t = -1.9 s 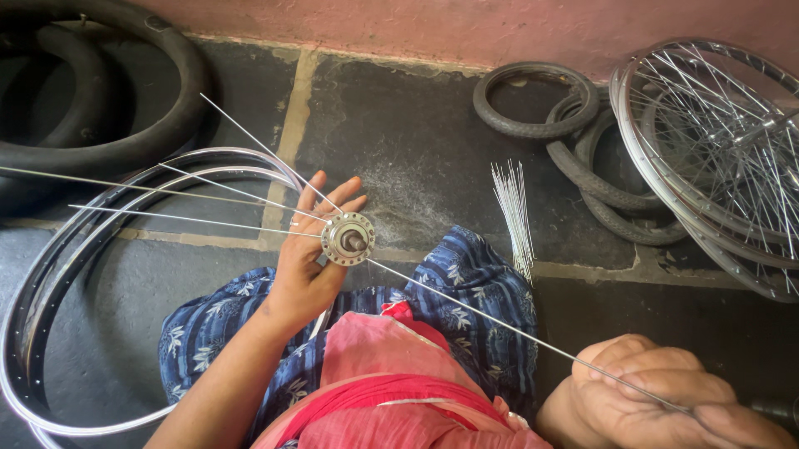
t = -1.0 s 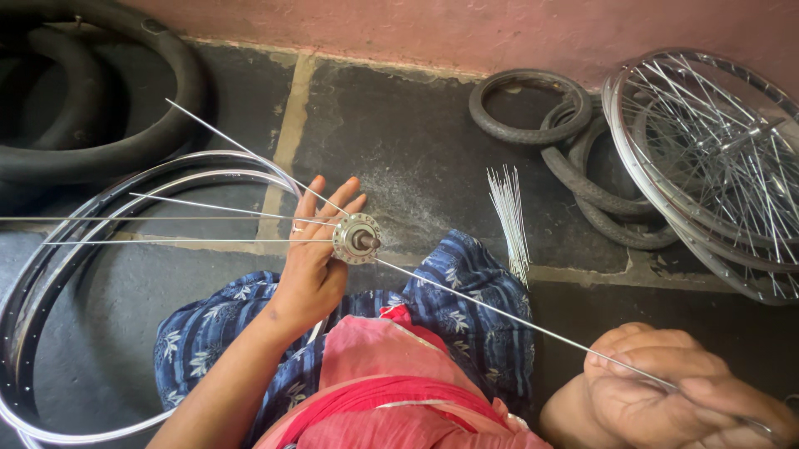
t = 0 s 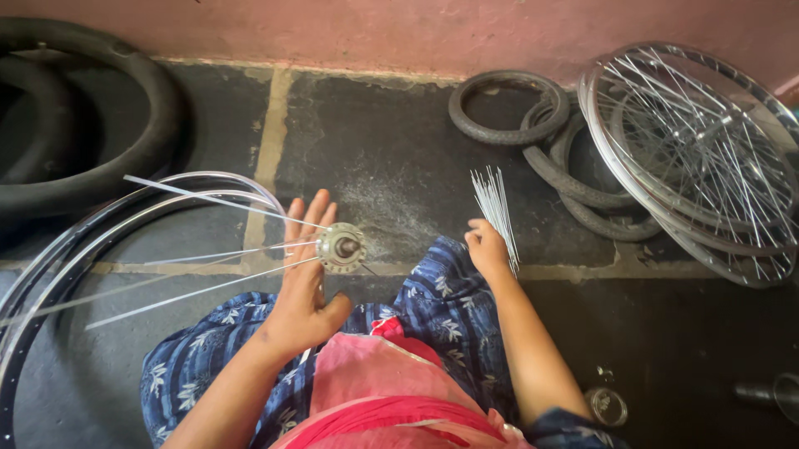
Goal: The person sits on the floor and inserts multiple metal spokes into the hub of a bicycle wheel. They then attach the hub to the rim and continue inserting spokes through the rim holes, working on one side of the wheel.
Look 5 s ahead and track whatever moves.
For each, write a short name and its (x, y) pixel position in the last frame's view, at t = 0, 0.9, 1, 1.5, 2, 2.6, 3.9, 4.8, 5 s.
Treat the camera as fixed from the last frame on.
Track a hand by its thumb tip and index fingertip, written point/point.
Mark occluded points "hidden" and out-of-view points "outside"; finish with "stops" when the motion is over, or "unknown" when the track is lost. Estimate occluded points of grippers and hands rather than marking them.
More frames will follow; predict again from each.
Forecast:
single metal spoke: hidden hidden hidden (467, 198) (551, 350) (552, 336) hidden hidden hidden
single metal spoke: hidden hidden hidden hidden hidden hidden hidden (543, 218) (533, 285)
bundle of metal spokes: (496, 215) (499, 207) (497, 209) (483, 232) (483, 232) (483, 232) (496, 219) (484, 234) (484, 234)
left hand: (338, 296)/(344, 220) (361, 296)/(326, 205) (365, 295)/(318, 199) (375, 306)/(320, 212) (378, 308)/(322, 217) (381, 308)/(323, 221) (348, 273)/(350, 238) (357, 278)/(334, 214) (359, 283)/(330, 219)
right hand: (465, 229)/(469, 216) (506, 250)/(509, 250) (506, 252)/(511, 251) (512, 235)/(509, 222) (739, 407)/(678, 361) (700, 385)/(662, 335) (501, 263)/(513, 257) (632, 254)/(632, 262) (679, 354)/(663, 342)

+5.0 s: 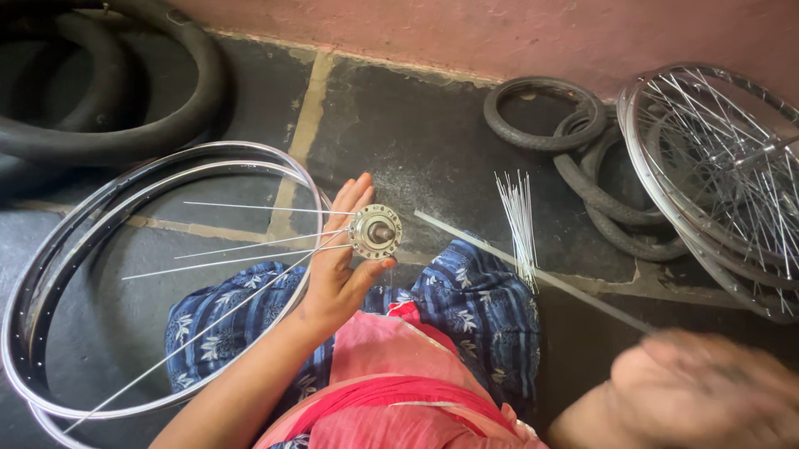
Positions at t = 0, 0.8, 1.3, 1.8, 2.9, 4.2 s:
silver bicycle wheel hub: (376, 232) (386, 239) (405, 244) (406, 246) (376, 283) (370, 301)
small round steel bowl: (618, 418) (618, 418) (618, 418) (618, 418) (618, 418) (555, 253)
pile of small spoke nipples: hidden hidden hidden hidden (648, 418) (556, 254)
single metal spoke: (562, 286) (565, 348) (438, 249) hidden hidden hidden
left hand: (392, 261)/(374, 194) (394, 265)/(381, 202) (415, 274)/(403, 212) (416, 276)/(404, 213) (382, 314)/(385, 250) (380, 324)/(370, 263)
right hand: (709, 367)/(692, 355) (764, 444)/(690, 383) (484, 226)/(480, 225) (462, 268)/(459, 246) (420, 315)/(445, 272) (544, 254)/(566, 242)

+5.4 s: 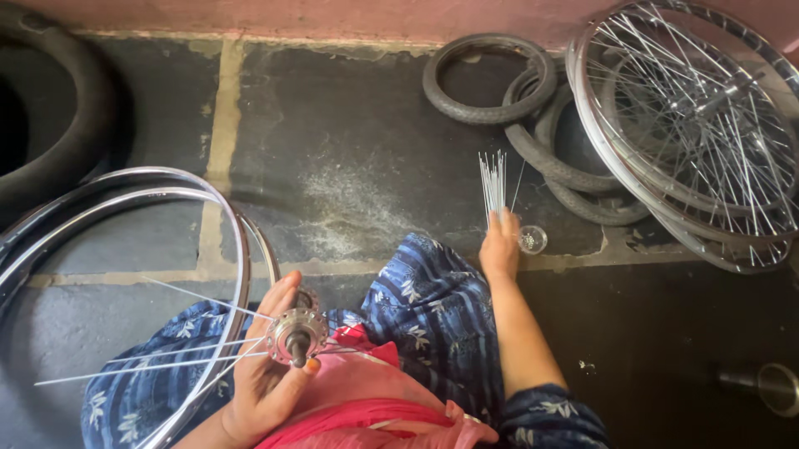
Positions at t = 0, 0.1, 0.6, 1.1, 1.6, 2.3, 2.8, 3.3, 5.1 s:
silver bicycle wheel hub: (298, 332) (300, 331) (290, 333) (288, 333) (287, 336) (294, 345) (300, 355) (311, 360) (313, 343)
small round steel bowl: (532, 239) (530, 236) (518, 219) hidden hidden (460, 206) (570, 286) (588, 346) hidden
pile of small spoke nipples: (531, 241) (528, 238) (517, 222) hidden hidden hidden (445, 215) stops
left hand: (311, 359)/(290, 291) (313, 358)/(292, 290) (305, 360)/(282, 293) (303, 362)/(280, 295) (299, 363)/(278, 297) (302, 374)/(286, 305) (308, 383)/(291, 314) (319, 388)/(304, 320) (331, 373)/(311, 289)
right hand: (487, 231)/(492, 206) (497, 236)/(523, 210) (495, 210)/(545, 205) (468, 221)/(461, 194) (451, 216)/(445, 196) (437, 214)/(430, 194) (547, 278)/(604, 283) (565, 340)/(620, 335) unknown

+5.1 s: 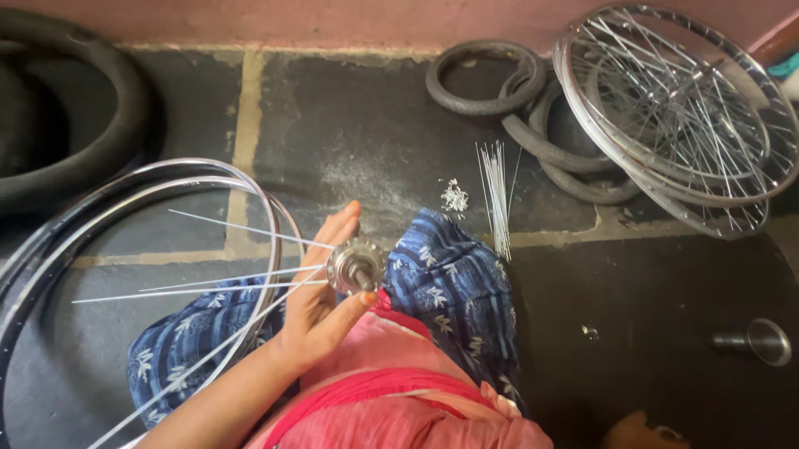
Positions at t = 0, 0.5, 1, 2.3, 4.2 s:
silver bicycle wheel hub: (356, 267) (422, 267) (562, 244) (483, 266) (490, 267)
silver bicycle rim: (125, 306) (125, 306) (125, 306) (112, 322) outside
left hand: (371, 295)/(354, 221) (416, 350)/(408, 216) (355, 402)/(364, 347) (23, 432)/outside outside

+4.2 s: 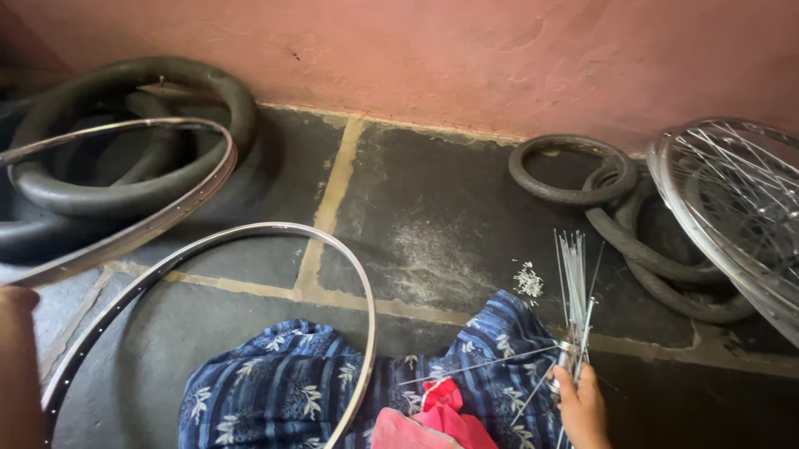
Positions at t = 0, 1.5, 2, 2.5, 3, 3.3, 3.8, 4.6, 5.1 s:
silver bicycle wheel hub: (563, 365) hidden hidden (600, 382) (572, 369) (556, 361) stops
silver bicycle rim: (81, 206) (123, 167) (127, 161) (130, 153) (135, 160) stops
silver bicycle rim: (204, 368) (204, 368) (204, 368) (204, 368) (222, 324) (215, 335) (202, 356) (206, 243) (349, 173)
left hand: outside (100, 232)/(88, 273) (144, 212)/(160, 210) (163, 219)/(166, 235) (126, 282)/(124, 280) unknown

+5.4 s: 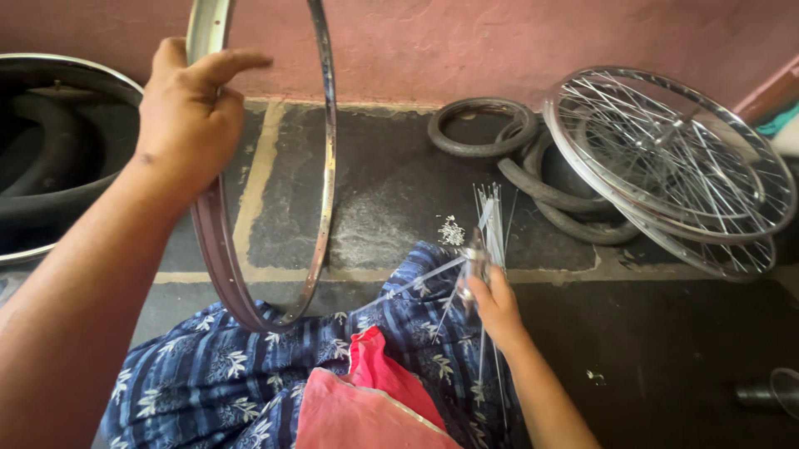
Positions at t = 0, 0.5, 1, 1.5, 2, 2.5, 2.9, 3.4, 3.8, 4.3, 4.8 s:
silver bicycle wheel hub: (472, 272) (367, 157) (338, 144) (335, 164) (331, 164) (333, 163) (345, 176) (337, 173) (324, 173) (324, 175) (375, 178)
silver bicycle rim: (262, 143) (274, 140) (281, 145) (296, 138) (300, 138) (308, 142) (322, 148) (313, 148) (307, 147) (302, 146) (308, 132)
left hand: (225, 97)/(252, 60) (317, 110)/(300, 99) (327, 131)/(310, 107) (332, 128)/(320, 112) (324, 131)/(325, 116) (325, 136)/(335, 122) (337, 148)/(348, 136) (324, 145)/(336, 131) (310, 150)/(321, 135) (310, 154)/(320, 138) (323, 257)/(286, 218)
right hand: (471, 277)/(468, 268) (361, 180)/(382, 148) (332, 165)/(354, 136) (352, 198)/(377, 159) (351, 198)/(361, 183) (380, 196)/(384, 181) (365, 192)/(371, 182) (380, 194)/(385, 186) (398, 155)/(410, 154) (373, 110)/(386, 99) (398, 115)/(401, 89)

